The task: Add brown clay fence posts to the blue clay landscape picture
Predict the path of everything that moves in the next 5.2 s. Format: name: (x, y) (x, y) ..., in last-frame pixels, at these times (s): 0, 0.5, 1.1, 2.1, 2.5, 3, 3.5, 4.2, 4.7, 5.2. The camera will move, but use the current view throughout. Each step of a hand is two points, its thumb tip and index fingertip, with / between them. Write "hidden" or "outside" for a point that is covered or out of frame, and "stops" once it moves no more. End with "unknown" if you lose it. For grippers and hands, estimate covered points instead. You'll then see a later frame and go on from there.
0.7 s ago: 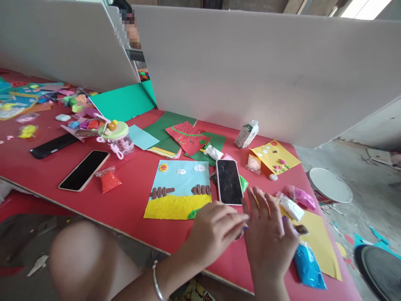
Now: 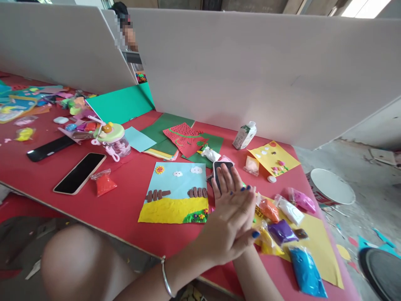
small brown clay piece: hidden hidden (208, 190) (203, 193) (201, 196) (202, 191) (201, 182) (204, 183) stops
left hand: (260, 237)/(259, 197) (236, 205)/(251, 191) (210, 187)/(218, 183) (206, 192)/(215, 189) (208, 195)/(219, 194) (203, 191)/(211, 185) (201, 184)/(200, 177) (204, 182)/(201, 178) (200, 183)/(200, 184) (203, 184)/(204, 183)

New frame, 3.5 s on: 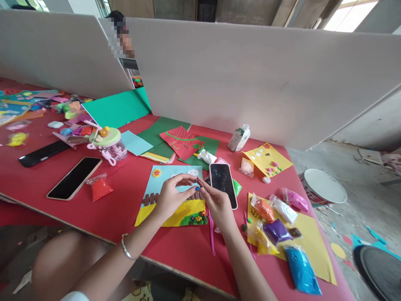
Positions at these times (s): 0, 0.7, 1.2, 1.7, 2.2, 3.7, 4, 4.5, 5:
small brown clay piece: (197, 184) (200, 185) (200, 186) (201, 185) (200, 185) (199, 188) (195, 189) (162, 190) (161, 193)
left hand: (197, 186)/(196, 180) (200, 184)/(197, 181) (196, 185)/(197, 186) (200, 186)/(200, 185) (196, 185)/(199, 184) (199, 189)/(198, 190) (193, 188)/(193, 189) (163, 191)/(162, 192) (159, 193)/(160, 195)
right hand: (199, 189)/(196, 177) (202, 187)/(201, 186) (203, 187)/(202, 185) (201, 189)/(200, 185) (203, 187)/(203, 186) (202, 189)/(201, 191) (198, 191)/(196, 193) (182, 196)/(180, 193) (174, 203)/(171, 197)

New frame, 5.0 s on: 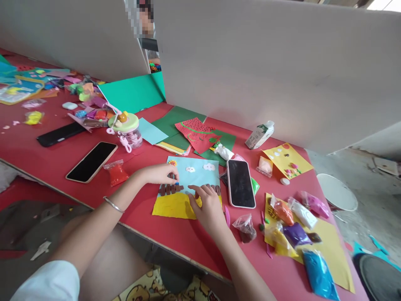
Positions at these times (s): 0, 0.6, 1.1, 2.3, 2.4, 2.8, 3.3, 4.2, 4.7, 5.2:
left hand: (176, 183)/(176, 185) (180, 186)/(178, 188) (177, 184)/(177, 186) (169, 190)/(181, 184) (168, 191)/(180, 183) (169, 190)/(178, 185) (169, 190)/(179, 183) (174, 194)/(182, 185) (173, 200)/(182, 192) (175, 200)/(184, 189)
right hand: (192, 194)/(188, 188) (190, 197)/(186, 191) (188, 199)/(182, 191) (184, 201)/(178, 190) (184, 201)/(179, 190) (185, 200)/(181, 191) (184, 202)/(179, 189) (196, 202)/(191, 194) (229, 226)/(229, 219) (238, 224)/(234, 214)

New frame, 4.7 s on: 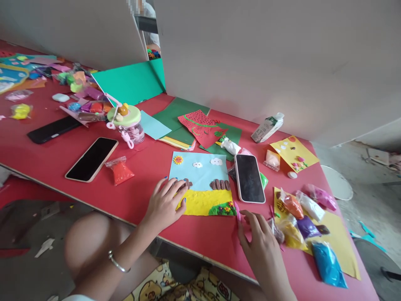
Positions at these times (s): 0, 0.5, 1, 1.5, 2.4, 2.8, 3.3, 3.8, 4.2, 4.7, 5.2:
pink plastic sculpting tool: (239, 218) (239, 214) (236, 207) (219, 198) (192, 182) (192, 184) (191, 184) (190, 180) (192, 180) (188, 183) (187, 184)
left hand: (181, 197)/(190, 188) (184, 197)/(192, 185) (185, 197)/(191, 183) (186, 197)/(190, 182) (170, 189)/(177, 173) (171, 191)/(178, 178) (176, 191)/(183, 179) (184, 192)/(189, 181) (184, 192)/(189, 180) stops
right hand: (242, 222)/(240, 214) (248, 218)/(243, 209) (248, 216)/(243, 215) (227, 200)/(218, 194) (196, 181)/(194, 179) (198, 183)/(196, 177) (198, 182)/(190, 178) (197, 181)/(195, 180) (199, 182)/(195, 179) (194, 187)/(194, 188) (193, 187)/(193, 189)

